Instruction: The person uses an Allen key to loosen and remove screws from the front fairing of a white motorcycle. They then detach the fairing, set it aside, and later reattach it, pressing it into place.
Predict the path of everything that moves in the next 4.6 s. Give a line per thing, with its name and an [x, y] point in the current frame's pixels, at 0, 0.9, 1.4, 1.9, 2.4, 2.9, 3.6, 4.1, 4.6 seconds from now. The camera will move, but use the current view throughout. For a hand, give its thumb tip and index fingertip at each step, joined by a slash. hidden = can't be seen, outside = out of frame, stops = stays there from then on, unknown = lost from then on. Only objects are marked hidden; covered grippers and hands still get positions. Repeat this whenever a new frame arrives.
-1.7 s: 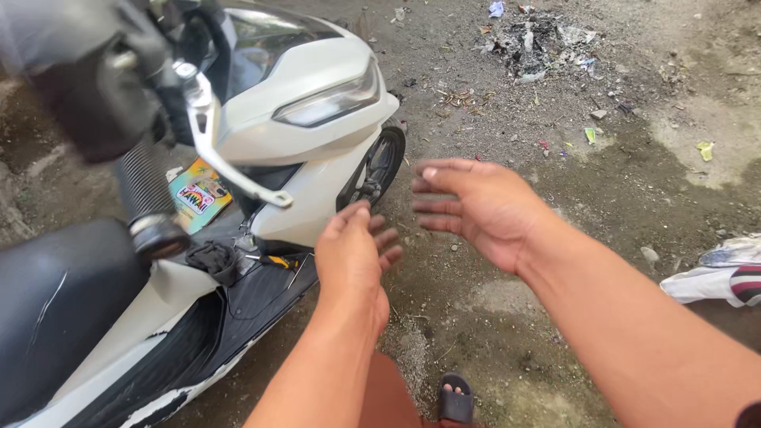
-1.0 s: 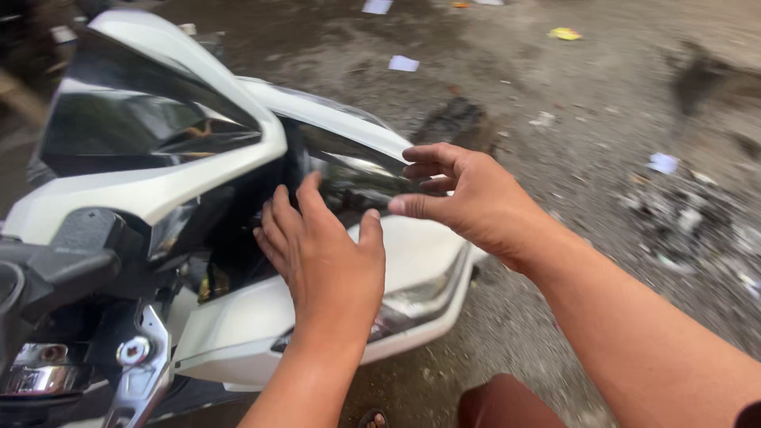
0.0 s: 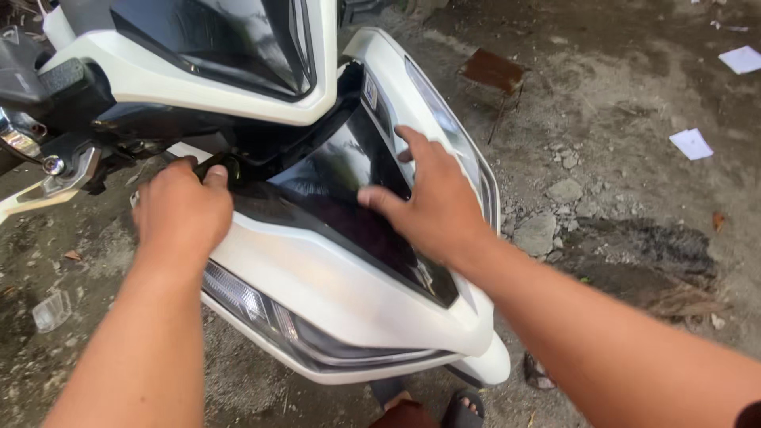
white front fairing with glossy black center panel: [360, 214] [365, 244] [381, 233] [385, 217] [380, 194] [360, 189] [375, 179] [354, 155] [353, 165]
left hand: [231, 158]/[210, 151] [218, 159]/[215, 148] [228, 163]/[214, 149] [326, 167]/[281, 142] [346, 177]/[291, 160] [430, 272]/[424, 264] [458, 231]/[384, 234] [409, 169]/[343, 177] [414, 177]/[344, 180]
right hand: [365, 197]/[401, 125] [370, 93]/[359, 90] [432, 179]/[373, 92] [420, 163]/[425, 94] [472, 245]/[458, 257] [448, 265]/[439, 270] [385, 143]/[379, 102] [369, 100]/[328, 75] [378, 103]/[329, 62]

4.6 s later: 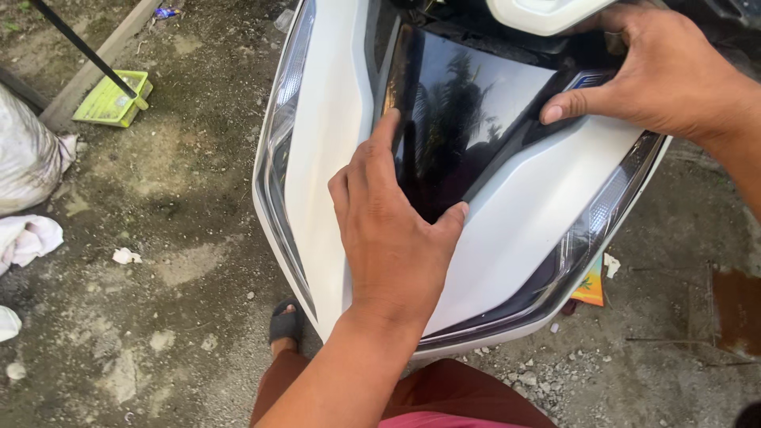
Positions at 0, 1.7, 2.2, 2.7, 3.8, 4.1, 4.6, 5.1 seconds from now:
white front fairing with glossy black center panel: [438, 137] [447, 178] [444, 173] [438, 173] [464, 130] [488, 147] [458, 177] [439, 141]
left hand: [461, 219]/[391, 124] [425, 1]/[421, 7] [486, 182]/[393, 40] [479, 193]/[432, 43] [458, 205]/[400, 118] [396, 226]/[387, 162] [418, 213]/[422, 193] [480, 238]/[370, 164]

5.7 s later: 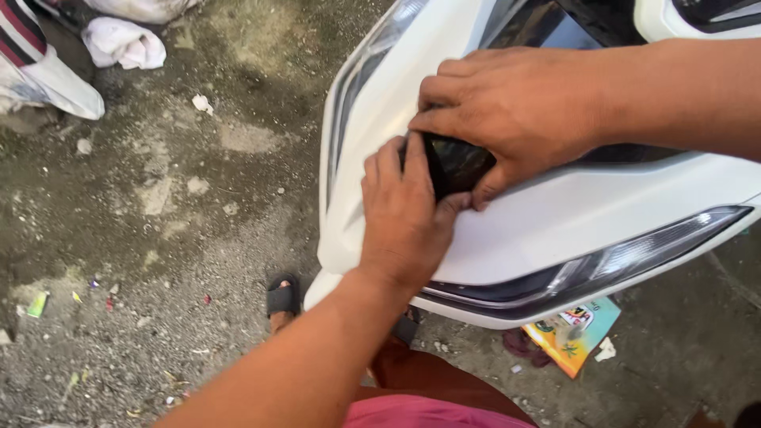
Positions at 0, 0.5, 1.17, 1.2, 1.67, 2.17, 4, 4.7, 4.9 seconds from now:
white front fairing with glossy black center panel: [499, 119] [502, 98] [546, 81] [546, 82] [535, 93] [520, 102] [529, 178] [495, 154] [509, 152]
left hand: [467, 200]/[420, 126] [436, 200]/[384, 168] [541, 156]/[504, 35] [547, 153]/[517, 17] [569, 126]/outside [566, 151]/[520, 1] [567, 65]/[571, 60] unknown
right hand: [484, 207]/[412, 123] [490, 177]/[416, 115] [573, 153]/[589, 100] [590, 138]/[621, 92] [642, 129]/[736, 29] [651, 117]/[725, 29] [423, 283]/[426, 272] [427, 238]/[430, 246] [411, 191]/[479, 245]

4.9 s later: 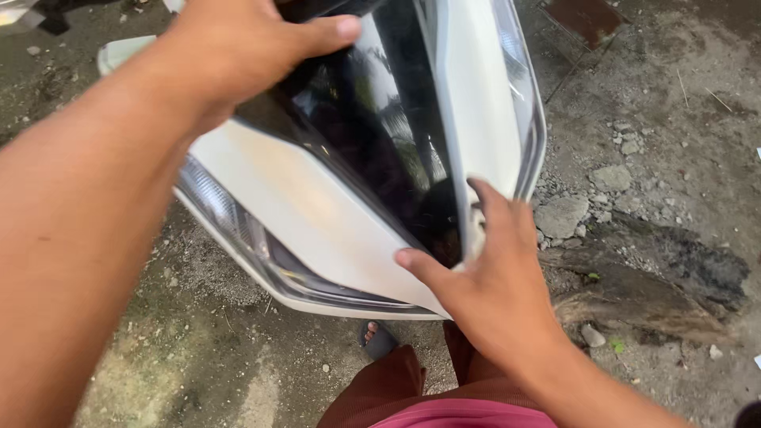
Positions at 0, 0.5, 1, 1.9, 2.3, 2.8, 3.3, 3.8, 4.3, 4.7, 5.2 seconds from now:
white front fairing with glossy black center panel: [380, 125] [401, 126] [402, 137] [383, 134] [409, 126] [401, 116] [390, 107] [394, 99] [388, 106] [393, 110] [416, 122]
left hand: [353, 30]/[333, 17] [330, 44]/[307, 19] [311, 141]/[330, 12] [320, 44]/[309, 12] unknown
right hand: [400, 247]/[472, 180] [389, 49]/outside [424, 21]/[452, 18] [441, 15]/[438, 22] [501, 117]/[491, 111] [400, 157]/[493, 71] [378, 189]/[471, 81] [393, 180]/[477, 97] [398, 187]/[464, 123] [441, 207]/[512, 186] [502, 227]/[507, 245]

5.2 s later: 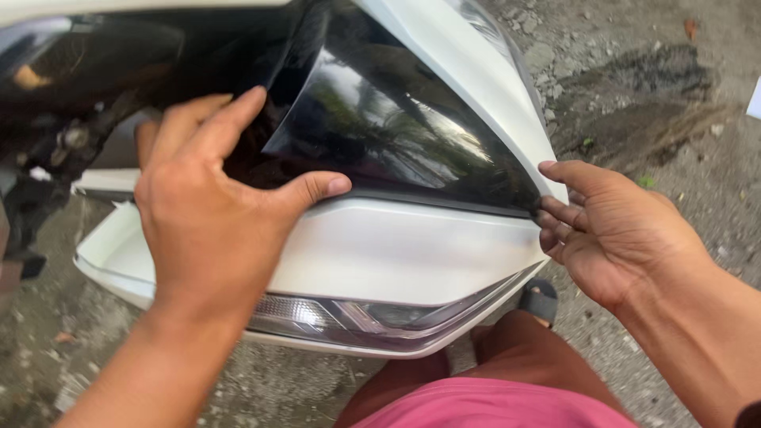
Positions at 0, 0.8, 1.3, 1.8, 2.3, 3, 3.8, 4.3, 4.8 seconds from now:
white front fairing with glossy black center panel: [386, 137] [350, 132] [365, 133] [385, 130] [370, 140] [368, 140] [370, 130] [382, 141] [387, 136]
left hand: [339, 187]/[253, 100] [295, 180]/[215, 98] [302, 182]/[239, 104] [304, 160]/[244, 81] [278, 148]/[211, 48] [312, 180]/[239, 90] [287, 177]/[236, 62] [288, 196]/[212, 105] [297, 184]/[222, 104]
right hand: [548, 175]/[559, 188] [510, 186]/[510, 193] [506, 192]/[514, 205] [535, 178]/[525, 203] [502, 220]/[533, 209] [465, 223]/[504, 159] [441, 223]/[495, 147] [425, 216]/[487, 137] [437, 207]/[487, 130]

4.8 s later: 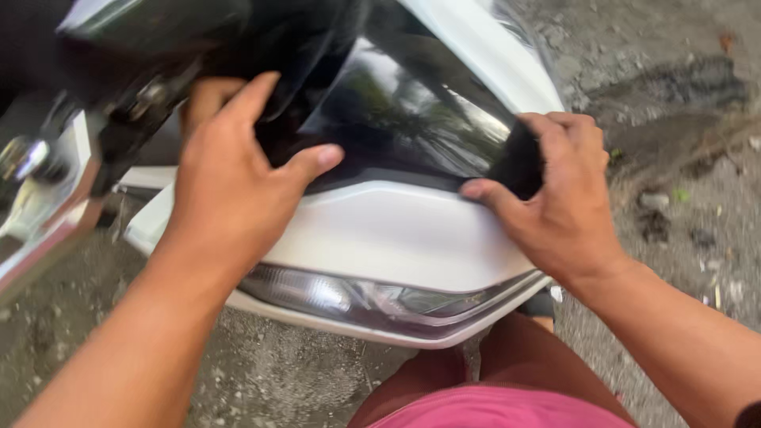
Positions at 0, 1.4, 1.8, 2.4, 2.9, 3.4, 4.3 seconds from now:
white front fairing with glossy black center panel: [416, 119] [415, 121] [396, 137] [402, 133] [388, 140] [320, 147] [334, 137]
left hand: [328, 165]/[260, 88] [333, 159]/[269, 55] [339, 188]/[256, 76] [371, 168]/[270, 79] [299, 181]/[264, 84] outside outside
right hand: [463, 191]/[517, 114] [570, 186]/[569, 187] [513, 204]/[543, 188] [498, 206]/[529, 173] [476, 224]/[531, 167] [302, 199]/[293, 20] [289, 184]/[320, 2]

